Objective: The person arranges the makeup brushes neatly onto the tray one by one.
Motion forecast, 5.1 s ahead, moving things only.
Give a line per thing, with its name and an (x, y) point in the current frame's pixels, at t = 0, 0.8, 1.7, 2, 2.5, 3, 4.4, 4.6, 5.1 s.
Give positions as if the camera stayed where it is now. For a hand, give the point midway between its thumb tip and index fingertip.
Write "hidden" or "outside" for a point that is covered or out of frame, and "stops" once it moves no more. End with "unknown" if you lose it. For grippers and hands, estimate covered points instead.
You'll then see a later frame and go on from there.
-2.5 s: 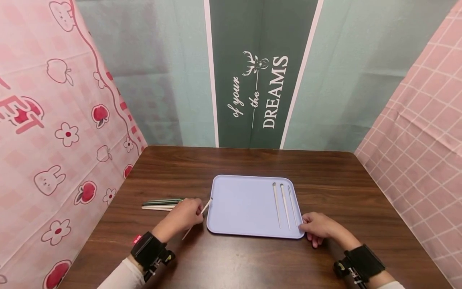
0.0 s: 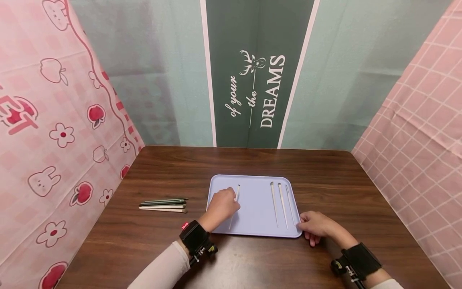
thin white makeup brush with small tip: (235, 207) (246, 207) (258, 208) (262, 208) (264, 207) stops
left hand: (238, 205) (249, 204) (262, 204) (266, 204) (269, 204) stops

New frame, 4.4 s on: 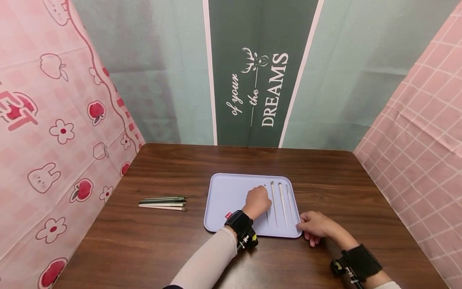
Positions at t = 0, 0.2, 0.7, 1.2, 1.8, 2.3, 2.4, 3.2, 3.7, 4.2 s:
left hand: (271, 204) (271, 204) (271, 204) (265, 205) (249, 204) (232, 203) (230, 203) (204, 206) (190, 209) (175, 211)

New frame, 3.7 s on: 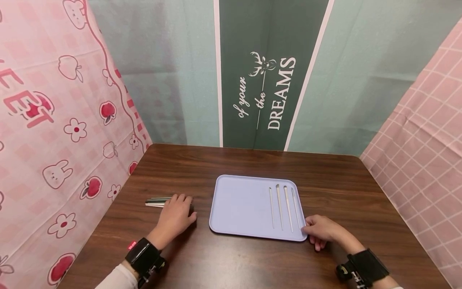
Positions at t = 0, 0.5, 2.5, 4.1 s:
white makeup brush with fluffy brown tip: (167, 207) (167, 207) (170, 209) (198, 206)
left hand: (195, 210) (181, 211) (176, 210) (202, 206)

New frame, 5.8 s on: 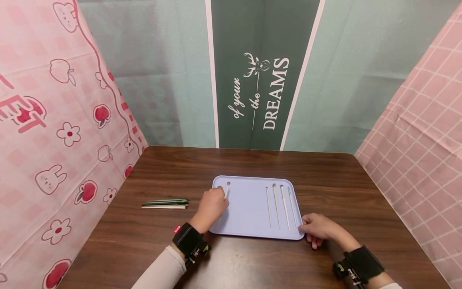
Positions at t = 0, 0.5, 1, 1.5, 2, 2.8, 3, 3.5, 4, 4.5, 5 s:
white makeup brush with fluffy brown tip: (222, 206) (233, 207) (243, 207) (249, 208) (254, 207) (259, 207) stops
left hand: (227, 201) (237, 202) (247, 202) (253, 202) (258, 201) (262, 200) (263, 200) (263, 201) (263, 201) (264, 198) (253, 203)

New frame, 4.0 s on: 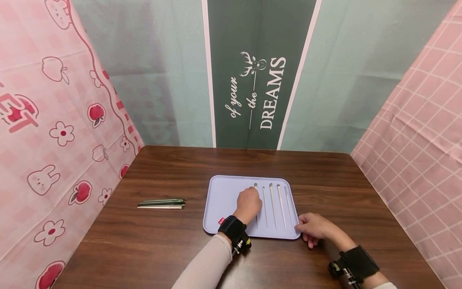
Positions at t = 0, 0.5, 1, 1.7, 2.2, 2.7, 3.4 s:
left hand: (260, 200) (261, 198) (250, 203) (226, 209) (210, 211) (192, 212) (177, 214)

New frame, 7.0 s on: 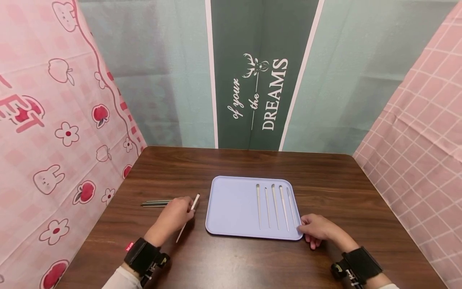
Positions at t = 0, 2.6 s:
white makeup brush with short dark tip: (188, 218) (226, 209)
left hand: (195, 212) (230, 203)

